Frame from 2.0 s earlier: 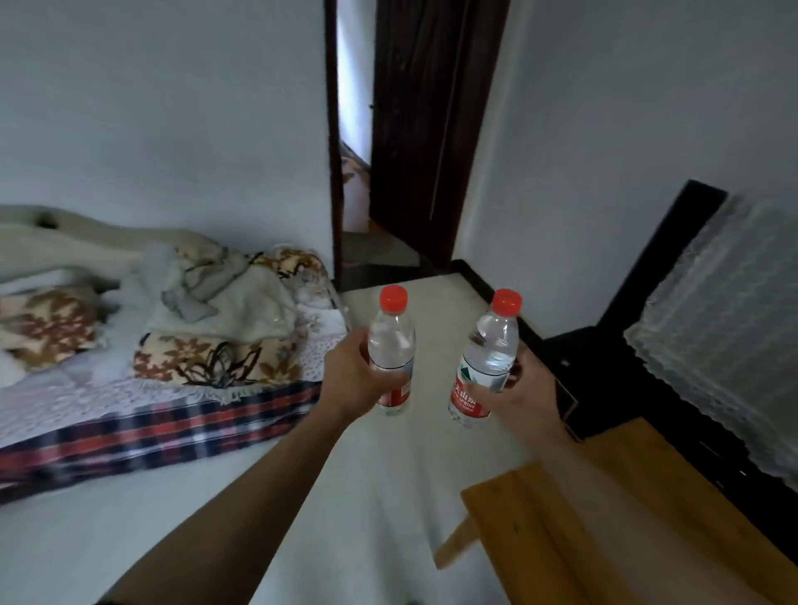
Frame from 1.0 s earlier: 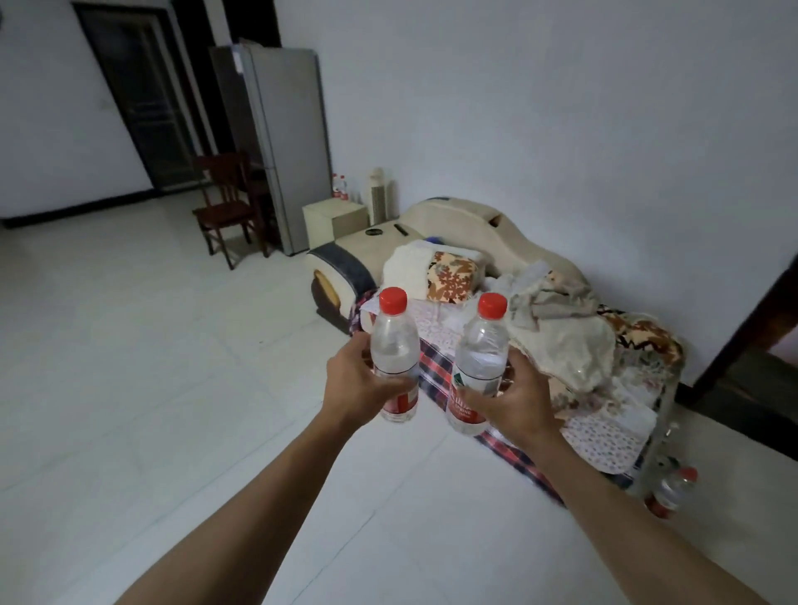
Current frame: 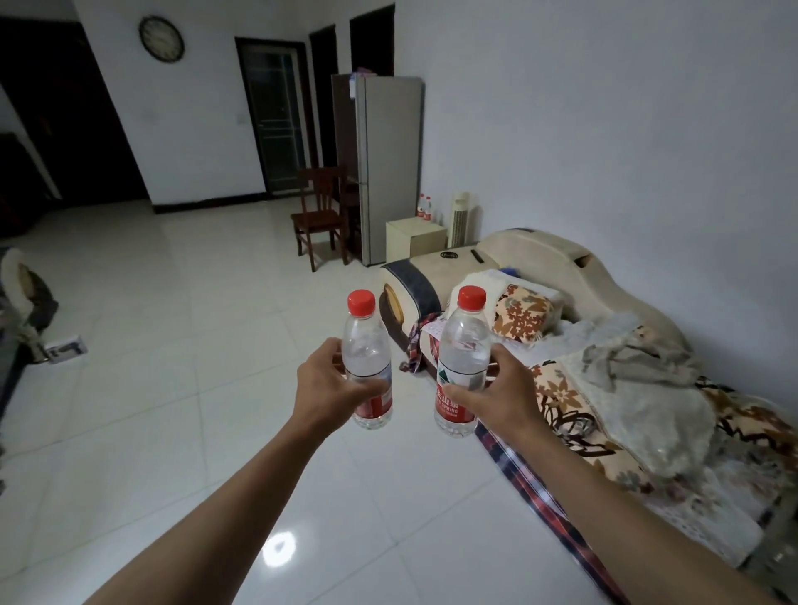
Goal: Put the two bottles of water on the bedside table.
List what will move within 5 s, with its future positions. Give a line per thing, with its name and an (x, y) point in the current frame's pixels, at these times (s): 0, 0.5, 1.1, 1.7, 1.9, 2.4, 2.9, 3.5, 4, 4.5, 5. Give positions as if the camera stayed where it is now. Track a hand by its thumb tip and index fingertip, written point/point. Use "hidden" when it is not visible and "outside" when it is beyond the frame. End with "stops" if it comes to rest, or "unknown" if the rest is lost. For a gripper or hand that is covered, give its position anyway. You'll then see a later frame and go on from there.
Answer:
clear water bottle with red cap: (367, 361) (350, 301) (328, 244) (346, 206) (341, 200) (320, 184) (322, 174) (327, 160) (327, 152) (350, 153) (369, 149)
clear water bottle with red cap: (463, 361) (428, 298) (385, 241) (388, 202) (381, 196) (353, 181) (350, 174) (352, 158) (349, 154) (370, 156) (386, 151)
left hand: (385, 385)/(360, 351) (364, 318)/(344, 295) (338, 256)/(324, 240) (354, 214)/(345, 203) (348, 208)/(339, 198) (325, 190)/(319, 181) (326, 180)/(321, 171) (330, 164)/(326, 157) (329, 157)/(327, 150) (350, 157)/(350, 151) (369, 154)/(370, 148)
right hand: (443, 388)/(467, 355) (411, 320)/(431, 297) (372, 255)/(389, 242) (379, 212)/(391, 202) (373, 205)/(383, 197) (345, 189)/(356, 181) (343, 179)/(353, 173) (345, 164)/(354, 158) (342, 160)/(351, 153) (363, 159)/(372, 155) (379, 154)/(389, 151)

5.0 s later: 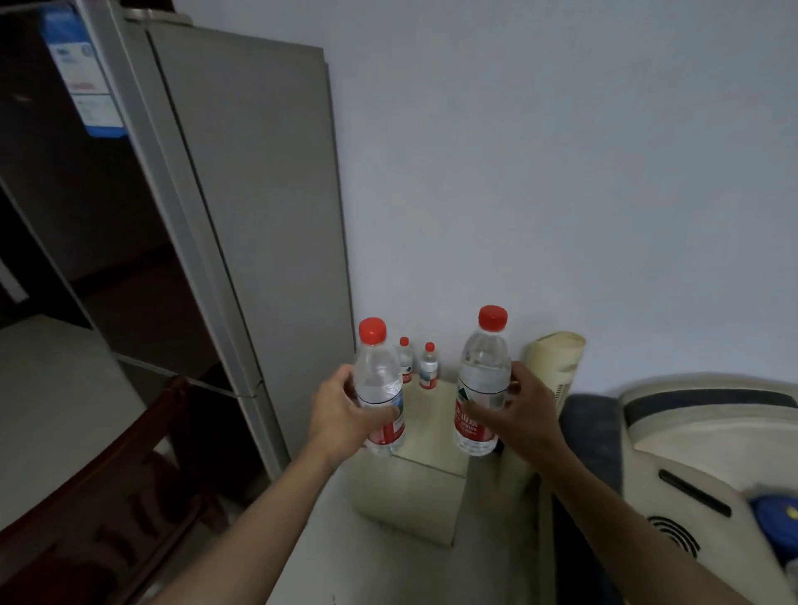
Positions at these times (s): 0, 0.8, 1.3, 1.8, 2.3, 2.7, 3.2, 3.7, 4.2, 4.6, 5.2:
clear water bottle with red cap: (379, 388) (406, 318) (421, 292) (412, 302) (412, 327) (408, 356) (413, 373) (414, 376) (413, 377) (416, 384) (422, 386)
clear water bottle with red cap: (483, 382) (482, 321) (494, 292) (472, 300) (466, 333) (463, 360) (456, 371) stops
left hand: (396, 419)/(376, 380) (415, 338)/(404, 313) (428, 309)/(419, 287) (420, 317)/(410, 297) (422, 341)/(411, 322) (420, 368)/(408, 352) (423, 383)/(413, 370) (423, 385)/(413, 369) (423, 386)/(413, 371) (425, 393)/(415, 377) (429, 397)/(422, 378)
right hand: (461, 407)/(487, 371) (469, 343)/(489, 318) (479, 308)/(497, 293) (457, 317)/(474, 299) (452, 346)/(468, 334) (451, 374)/(465, 361) (446, 384)/(458, 368) stops

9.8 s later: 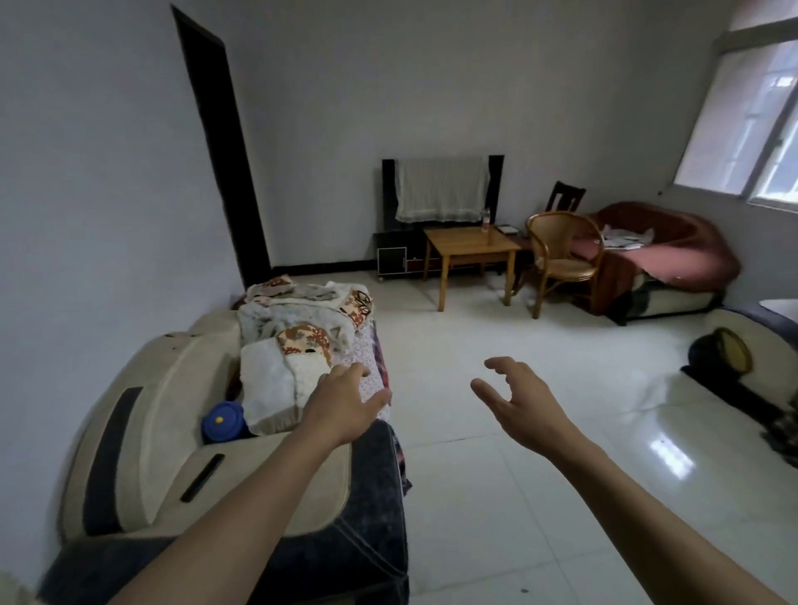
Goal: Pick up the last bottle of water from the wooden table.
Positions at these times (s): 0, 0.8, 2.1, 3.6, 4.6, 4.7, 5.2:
left hand: (390, 387)/(368, 369) (428, 392)/(418, 363) (549, 314)/(532, 301) (533, 224)/(523, 222) (519, 192)/(512, 190) (520, 190)/(514, 188) (511, 186)/(506, 185)
right hand: (474, 380)/(485, 362) (536, 428)/(567, 402) (642, 323)/(654, 309) (569, 217)/(574, 214) (545, 184)/(549, 184) (546, 184)/(549, 184) (533, 180)/(537, 180)

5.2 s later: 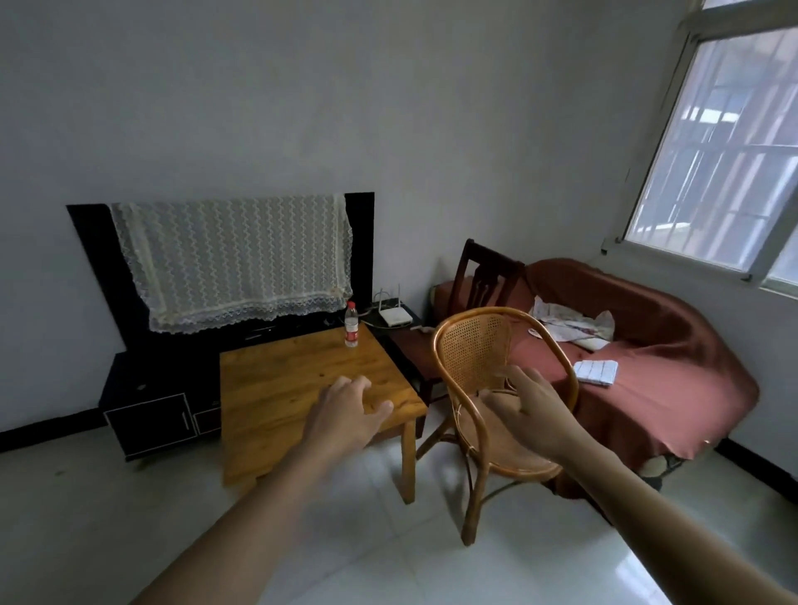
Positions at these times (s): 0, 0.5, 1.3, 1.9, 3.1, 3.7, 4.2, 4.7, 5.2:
clear water bottle with red cap: (352, 326) (352, 326) (352, 326) (352, 326) (352, 326) (351, 325) (348, 312) (340, 273) (336, 244)
left hand: (390, 399)/(370, 379) (374, 337)/(359, 327) (373, 279)/(362, 276) (352, 283)/(343, 283) (355, 316)/(345, 312) (358, 326)/(349, 318) (357, 313)/(346, 305) (349, 274)/(338, 266) (344, 244)/(333, 239)
right hand: (482, 392)/(489, 373) (436, 324)/(445, 313) (415, 274)/(420, 271) (385, 280)/(390, 278) (374, 314)/(378, 315) (373, 325)/(377, 326) (371, 315)/(375, 317) (369, 283)/(371, 284) (365, 260)/(366, 267)

